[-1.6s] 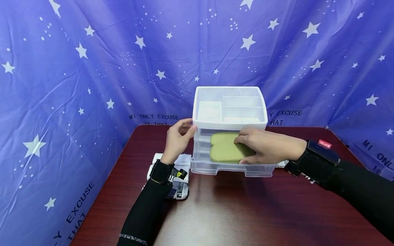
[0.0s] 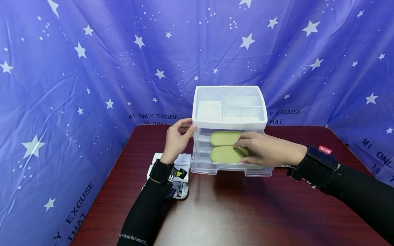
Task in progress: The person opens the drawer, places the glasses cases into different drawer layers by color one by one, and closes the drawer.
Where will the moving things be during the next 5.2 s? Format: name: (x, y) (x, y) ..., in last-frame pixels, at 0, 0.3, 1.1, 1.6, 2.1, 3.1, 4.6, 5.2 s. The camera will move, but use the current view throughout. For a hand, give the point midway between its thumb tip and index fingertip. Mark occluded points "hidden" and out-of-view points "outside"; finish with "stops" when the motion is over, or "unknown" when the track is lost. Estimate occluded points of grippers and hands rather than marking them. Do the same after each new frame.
right hand: (243, 157) (243, 157) (245, 155) (247, 151) (238, 159) (238, 166) (240, 165) (240, 162)

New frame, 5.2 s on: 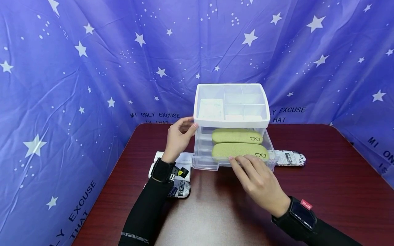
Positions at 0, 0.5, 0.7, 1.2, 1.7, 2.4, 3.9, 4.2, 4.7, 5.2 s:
green glasses case: (240, 152) (240, 148) (239, 146) (238, 144) (238, 143) (238, 139) (237, 134) (236, 133) stops
clear plastic drawer: (234, 150) (234, 148) (234, 146) (234, 145) (233, 144) (232, 141) (232, 138) (232, 136) stops
right hand: (242, 162) (241, 158) (241, 155) (240, 152) (239, 150) (238, 146) (237, 139) (236, 137) (236, 135) (236, 133)

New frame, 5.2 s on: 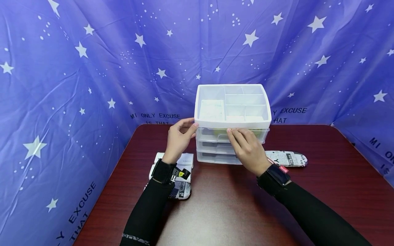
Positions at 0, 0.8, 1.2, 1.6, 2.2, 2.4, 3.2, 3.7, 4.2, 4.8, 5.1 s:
right hand: (237, 134) (237, 133) (237, 133) (237, 136) (235, 144) stops

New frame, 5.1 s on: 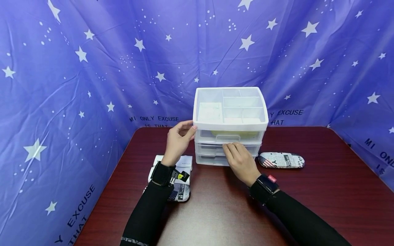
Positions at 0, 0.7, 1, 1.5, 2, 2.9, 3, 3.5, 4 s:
clear plastic drawer: (228, 150) (229, 151) (229, 152) (229, 153) (229, 154) (230, 157) (229, 157) (230, 160) (230, 162)
right hand: (233, 147) (232, 147) (232, 148) (232, 151) (233, 153) (235, 159) (235, 159) (235, 162) (236, 165)

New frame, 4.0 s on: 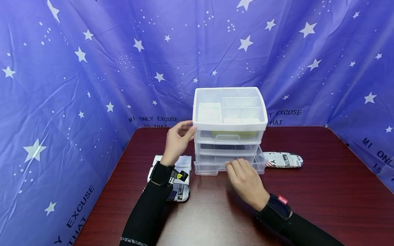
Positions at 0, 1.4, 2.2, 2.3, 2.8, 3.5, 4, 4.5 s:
clear plastic drawer: (229, 161) (230, 165) (230, 167) (230, 167) (230, 169) stops
right hand: (235, 165) (235, 171) (234, 174) (234, 174) (235, 177) (235, 179) (235, 180) (248, 165)

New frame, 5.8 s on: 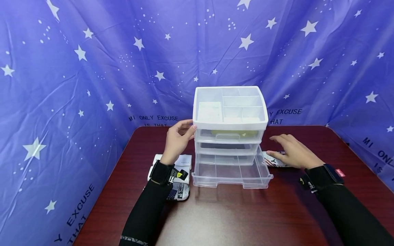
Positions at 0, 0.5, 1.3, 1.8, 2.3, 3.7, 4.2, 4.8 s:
flag and newsprint patterned glasses case: (279, 161) (279, 159) (279, 158) (282, 156) (287, 154) (271, 145) (253, 147) (238, 149)
right hand: (275, 146) (275, 159) (280, 160) (283, 158) (288, 155) (268, 146) (250, 148) (236, 152)

